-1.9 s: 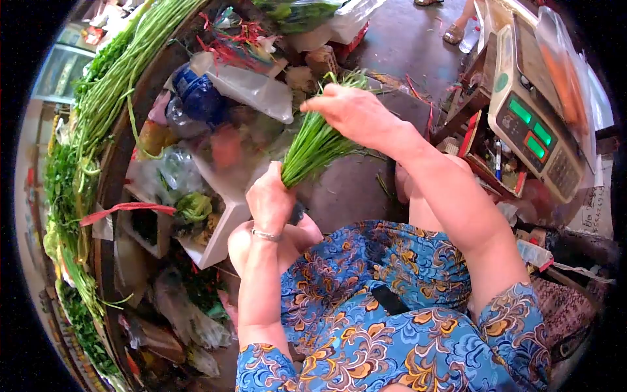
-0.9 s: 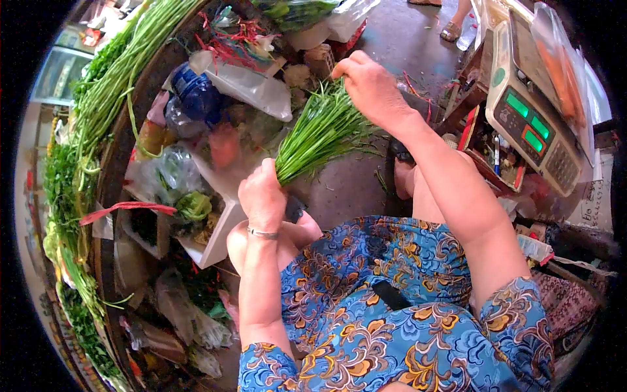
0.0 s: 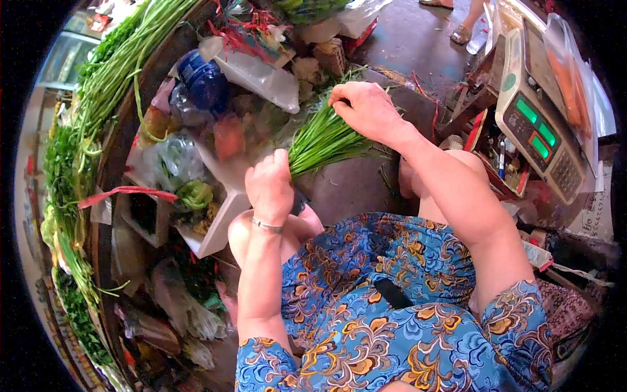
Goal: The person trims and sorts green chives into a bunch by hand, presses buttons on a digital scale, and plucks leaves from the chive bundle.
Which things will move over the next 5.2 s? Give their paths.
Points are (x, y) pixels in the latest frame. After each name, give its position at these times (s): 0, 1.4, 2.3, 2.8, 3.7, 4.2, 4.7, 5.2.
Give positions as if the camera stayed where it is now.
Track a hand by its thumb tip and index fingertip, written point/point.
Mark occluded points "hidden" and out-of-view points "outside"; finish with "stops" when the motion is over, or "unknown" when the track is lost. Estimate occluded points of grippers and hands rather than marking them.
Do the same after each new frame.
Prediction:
bunch of green chives: (321, 137) (335, 141) (287, 92) (281, 97) (280, 88) (290, 88) (275, 93) (280, 93)
left hand: (278, 171)/(283, 166) (297, 176)/(295, 161) (307, 172)/(304, 161) (309, 167)/(306, 159) (310, 159)/(304, 154) (309, 164)/(307, 156) (303, 157)/(299, 149) (310, 162)/(306, 152)
right hand: (338, 104)/(335, 104) (339, 89)/(328, 68) (396, 33)/(400, 19) (288, 61)/(287, 51) (329, 63)/(334, 58) (343, 45)/(342, 36) (332, 51)/(333, 53) (323, 49)/(322, 58)

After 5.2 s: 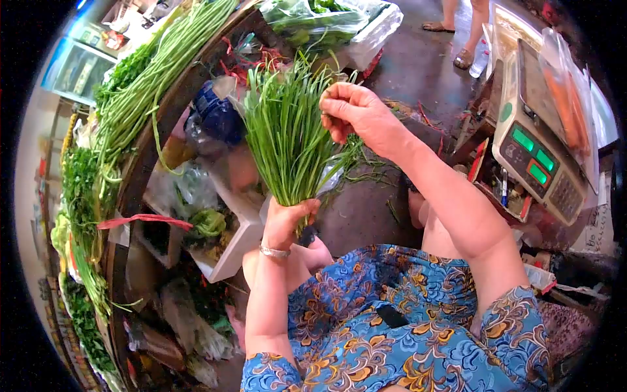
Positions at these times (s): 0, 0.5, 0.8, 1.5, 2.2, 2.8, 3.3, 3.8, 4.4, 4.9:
bunch of green chives: (288, 142) (301, 145) (319, 147) (317, 148) (318, 147) (315, 147) (298, 141) (311, 147) stops
left hand: (316, 204)/(313, 194) (314, 214)/(312, 202) (322, 221)/(320, 212) (323, 222)/(320, 211) (320, 223)/(319, 206) (319, 221)/(317, 210) (312, 211)/(307, 200) (317, 217)/(317, 205) (320, 216)/(318, 204) (317, 221)/(314, 209)
right hand: (324, 103)/(324, 111) (356, 76)/(352, 56) (354, 80)/(351, 71) (358, 86)/(355, 79) (373, 65)/(374, 63) (350, 94)/(353, 91) (362, 95)/(367, 90) (361, 84)/(353, 76) (339, 105)/(340, 103) (376, 82)/(365, 70)

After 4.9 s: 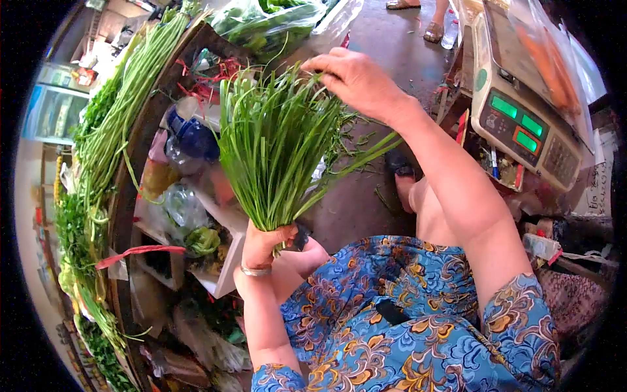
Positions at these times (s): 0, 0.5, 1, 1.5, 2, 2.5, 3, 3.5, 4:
bunch of green chives: (272, 155) (273, 156) (271, 154) (263, 158) (260, 159) (249, 163) stops
left hand: (293, 229)/(289, 217) (292, 231)/(289, 217) (291, 231)/(287, 217) (286, 229)/(282, 218) (280, 231)/(277, 222) (272, 233)/(270, 223) (277, 232)/(275, 219) stops
right hand: (326, 75)/(312, 65) (328, 60)/(324, 57) (322, 80)/(319, 75) (337, 63)/(328, 59) (342, 69)/(345, 68) (336, 78)/(331, 74) (306, 110)/(301, 106) (310, 94)/(310, 89) (282, 142)/(278, 135)

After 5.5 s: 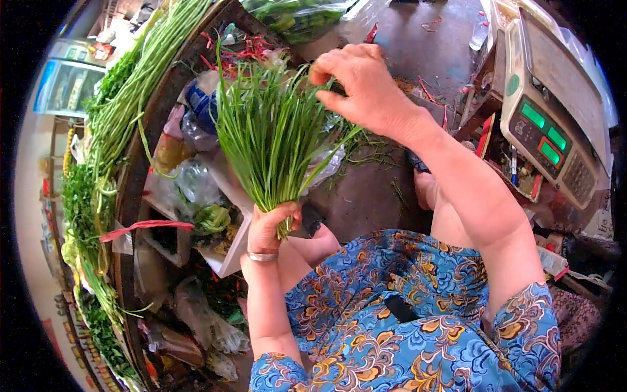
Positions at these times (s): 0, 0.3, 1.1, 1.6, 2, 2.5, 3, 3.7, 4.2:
bunch of green chives: (272, 142) (254, 138) (243, 148) (254, 145) (259, 145) (259, 147) (261, 144) (264, 143) (273, 145)
left hand: (292, 206)/(292, 195) (290, 205)/(285, 194) (276, 209)/(279, 200) (284, 213)/(285, 202) (295, 218)/(294, 202) (291, 215)/(291, 204) (290, 217)/(292, 202) (293, 219)/(294, 206) (291, 226)/(295, 207)
right hand: (320, 95)/(317, 77) (296, 162)/(290, 141) (289, 131)/(300, 130) (306, 124)/(305, 116) (302, 132)/(303, 127) (307, 141)/(312, 132) (312, 102)/(314, 96) (312, 115)/(313, 108) (339, 67)/(339, 60)

